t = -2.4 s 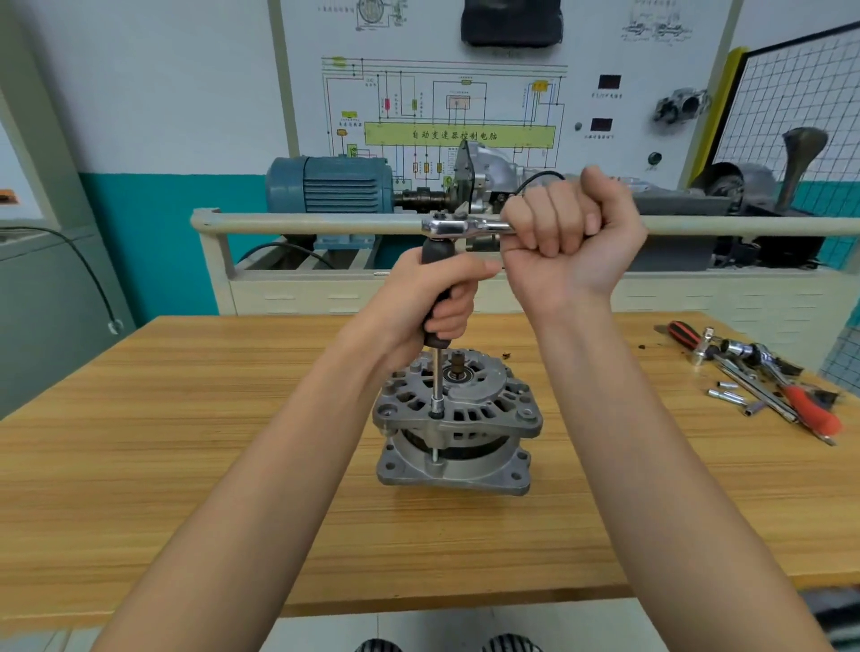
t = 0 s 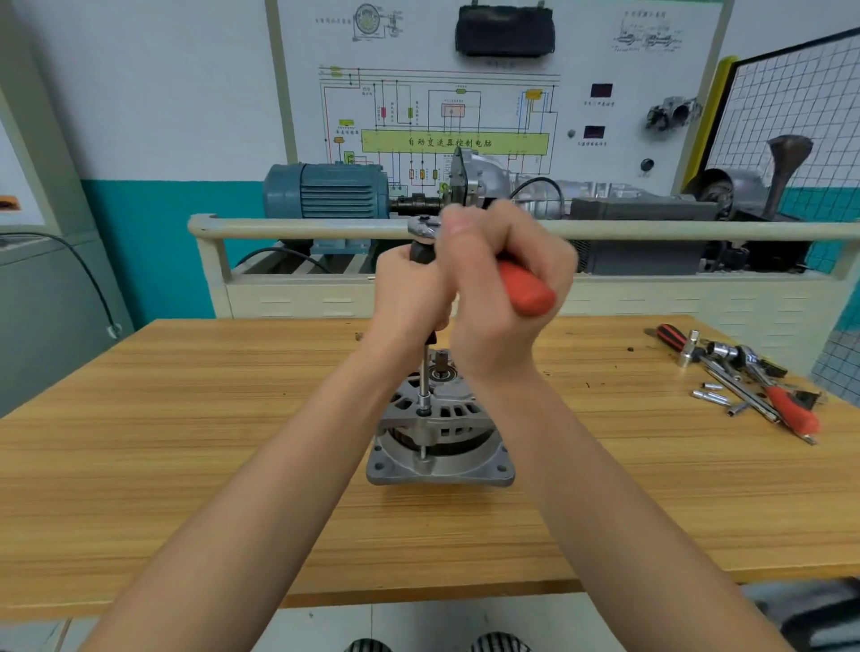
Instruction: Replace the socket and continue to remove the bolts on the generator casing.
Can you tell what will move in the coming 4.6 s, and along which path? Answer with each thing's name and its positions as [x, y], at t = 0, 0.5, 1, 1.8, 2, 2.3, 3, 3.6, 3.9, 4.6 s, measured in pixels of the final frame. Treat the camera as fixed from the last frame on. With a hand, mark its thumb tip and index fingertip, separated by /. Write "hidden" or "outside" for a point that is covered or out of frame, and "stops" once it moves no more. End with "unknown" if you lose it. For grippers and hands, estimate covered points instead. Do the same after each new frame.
red-handled ratchet wrench: hidden [492, 228] [493, 248] [491, 266] [486, 231] [490, 232] [481, 229] [471, 258] [481, 228] [486, 244]

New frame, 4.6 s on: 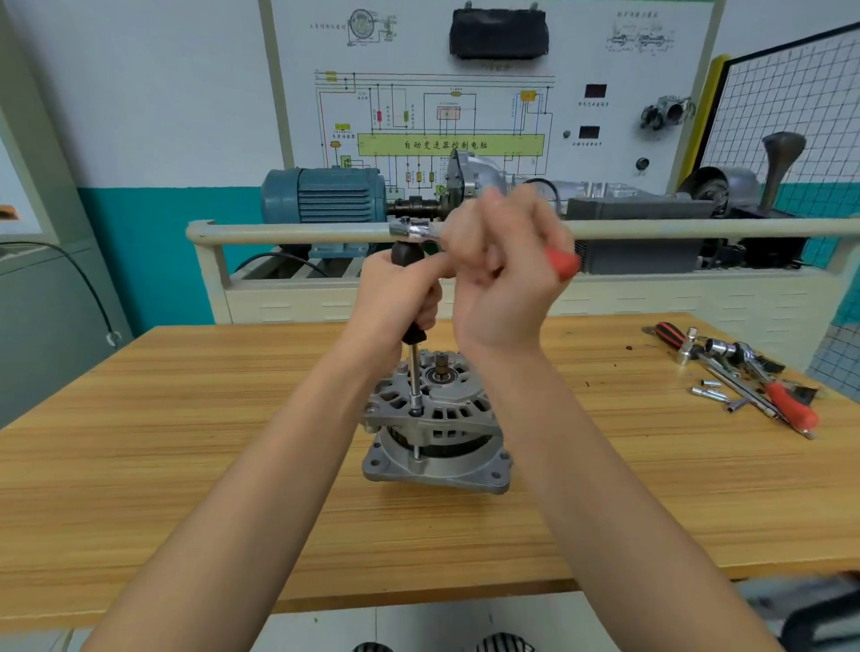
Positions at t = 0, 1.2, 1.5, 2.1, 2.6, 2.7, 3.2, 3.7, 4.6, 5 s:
red-handled ratchet wrench: [484, 247] [481, 231] [488, 260] [476, 231] [494, 241] [482, 229] [484, 261] [474, 229] [475, 230] [486, 260]
left hand: [449, 268]/[429, 275] [463, 264]/[432, 281] [452, 246]/[440, 266] [456, 265]/[421, 282] [455, 268]/[431, 275] [461, 270]/[435, 282] [450, 256]/[441, 272] [471, 269]/[434, 287] [466, 263]/[440, 275] [451, 248]/[431, 264]
right hand: [462, 192]/[493, 254] [535, 192]/[554, 236] [469, 206]/[493, 271] [531, 190]/[551, 239] [487, 188]/[516, 248] [535, 179]/[559, 235] [461, 209]/[481, 261] [532, 186]/[554, 234] [531, 192]/[549, 236] [477, 207]/[494, 267]

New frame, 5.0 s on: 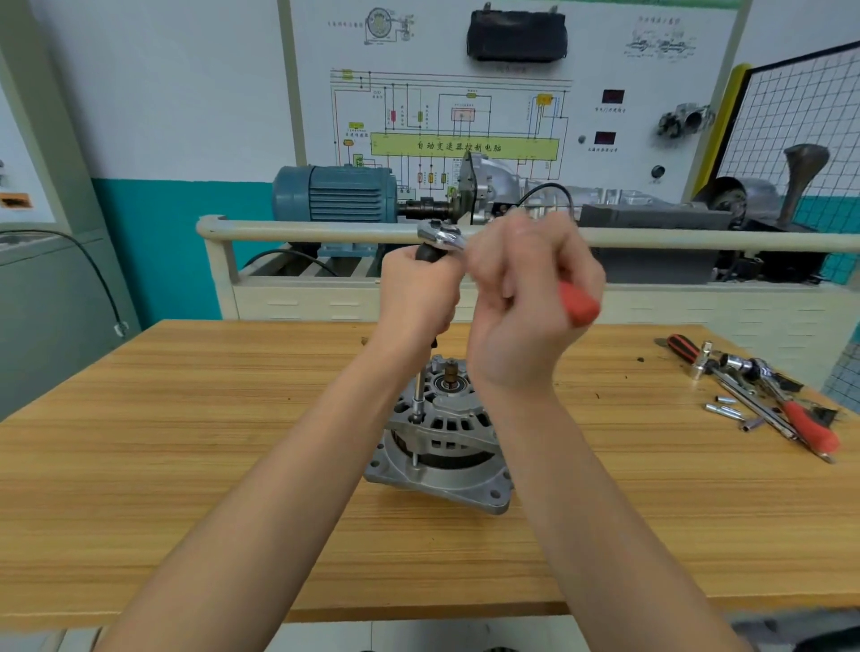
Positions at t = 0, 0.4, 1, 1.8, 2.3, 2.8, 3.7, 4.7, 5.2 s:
red-handled ratchet wrench: [508, 272] [488, 234] [485, 265] [488, 266] [477, 230] [498, 239] [497, 237] [484, 231] [486, 258]
left hand: [467, 254]/[446, 270] [470, 259]/[443, 284] [456, 259]/[453, 275] [464, 262]/[437, 275] [472, 273]/[428, 289] [469, 271]/[435, 285] [474, 282]/[435, 289] [477, 276]/[438, 288] [463, 265]/[447, 275]
right hand: [500, 214]/[517, 279] [547, 190]/[571, 239] [444, 220]/[463, 290] [463, 213]/[487, 273] [535, 187]/[555, 233] [527, 185]/[561, 254] [540, 184]/[566, 249] [543, 193]/[562, 238] [464, 199]/[491, 252]

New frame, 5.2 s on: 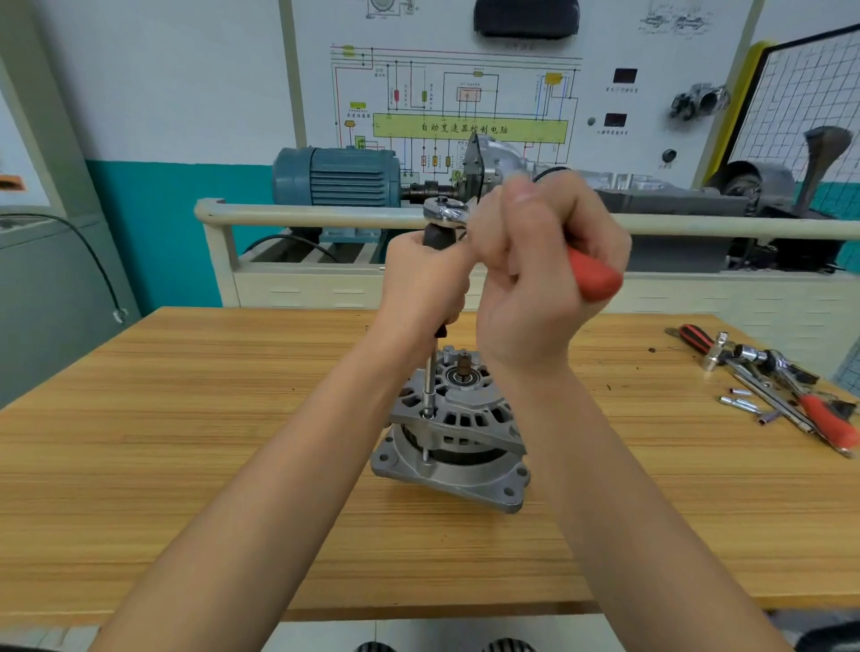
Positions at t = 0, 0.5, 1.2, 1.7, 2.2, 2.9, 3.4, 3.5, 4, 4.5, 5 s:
red-handled ratchet wrench: [521, 245] [515, 219] [514, 220] [522, 221] [538, 231] [512, 219] [520, 219] [509, 214] [522, 249] [514, 221] [518, 217]
left hand: [480, 252]/[464, 263] [483, 258]/[445, 269] [492, 270]/[443, 285] [482, 268]/[450, 272] [475, 247]/[452, 254] [479, 260]/[442, 272] [492, 262]/[456, 276] [488, 254]/[452, 272] [463, 253]/[446, 261] [481, 263]/[445, 280] [491, 266]/[453, 278]
right hand: [498, 177]/[529, 238] [569, 167]/[595, 235] [583, 174]/[604, 233] [569, 158]/[599, 238] [540, 166]/[570, 229] [561, 163]/[586, 234] [575, 162]/[602, 234] [577, 168]/[599, 225] [501, 184]/[538, 252] [577, 169]/[598, 234] [575, 158]/[601, 231]

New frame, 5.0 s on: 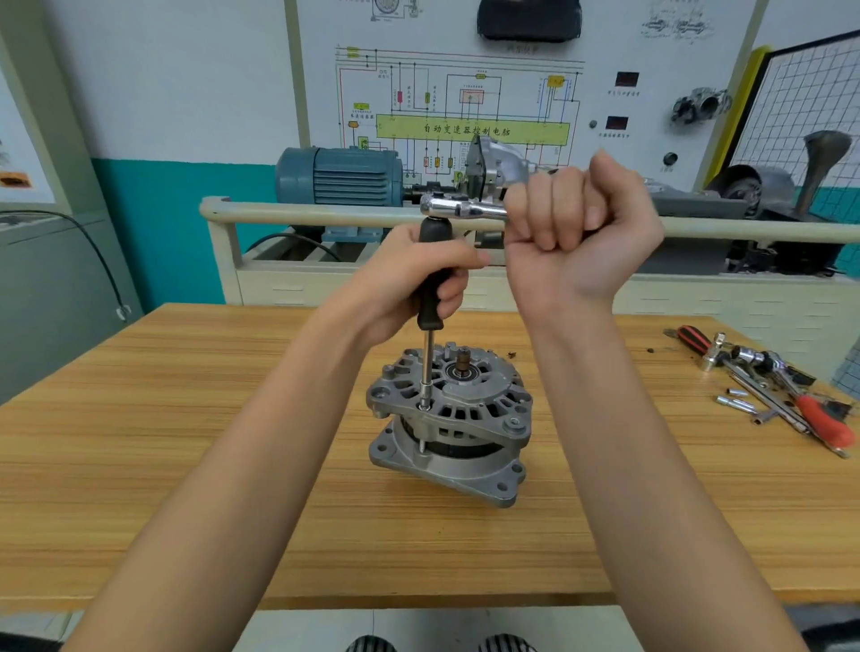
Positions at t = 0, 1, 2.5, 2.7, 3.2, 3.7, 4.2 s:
red-handled ratchet wrench: [516, 214] [509, 210] [513, 214] [520, 215] [530, 213] [543, 236] [511, 210]
left hand: [490, 262]/[452, 273] [499, 253]/[452, 265] [492, 253]/[462, 272] [488, 249]/[455, 267] [494, 257]/[465, 267] [486, 260]/[462, 265] [505, 273]/[467, 272]
right hand: [571, 157]/[596, 227] [579, 172]/[595, 226] [587, 171]/[606, 226] [585, 168]/[605, 232] [584, 156]/[612, 224] [525, 182]/[564, 250] [578, 172]/[599, 220]

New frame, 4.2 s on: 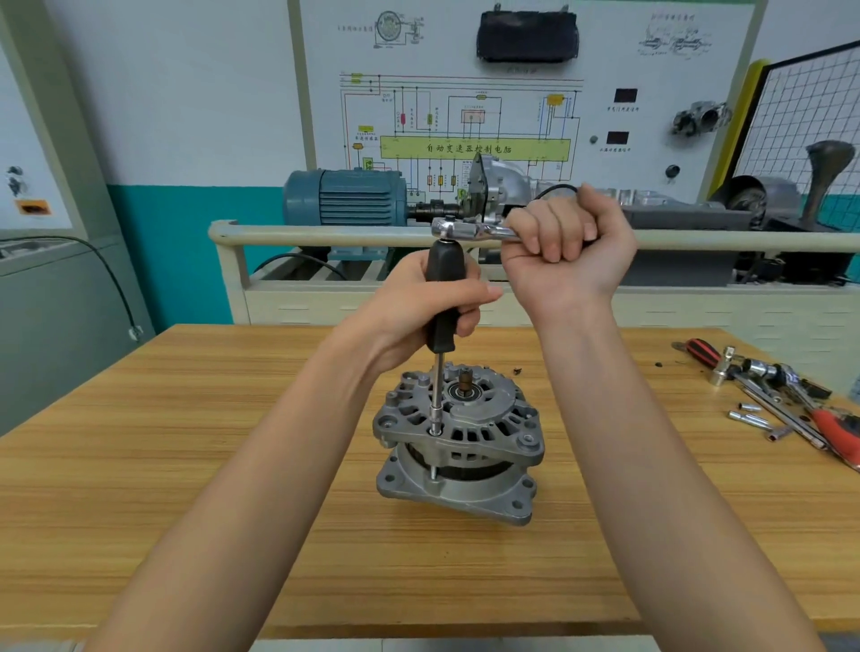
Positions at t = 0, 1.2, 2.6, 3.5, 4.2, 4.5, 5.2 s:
red-handled ratchet wrench: [508, 233] [515, 267] [509, 237] [524, 247] [502, 232] [511, 249] [506, 249]
black-handled socket driver: [442, 331] [428, 328] stops
left hand: [503, 294]/[465, 294] [466, 267]/[451, 274] [473, 275]/[442, 292] [470, 266]/[447, 272] [480, 265]/[446, 284] [466, 268]/[444, 276] [462, 267]/[441, 273]
right hand: [573, 194]/[594, 242] [492, 210]/[516, 269] [560, 187]/[581, 252] [527, 189]/[560, 256] [559, 186]/[580, 249] [497, 192]/[530, 239] [484, 191]/[523, 256]

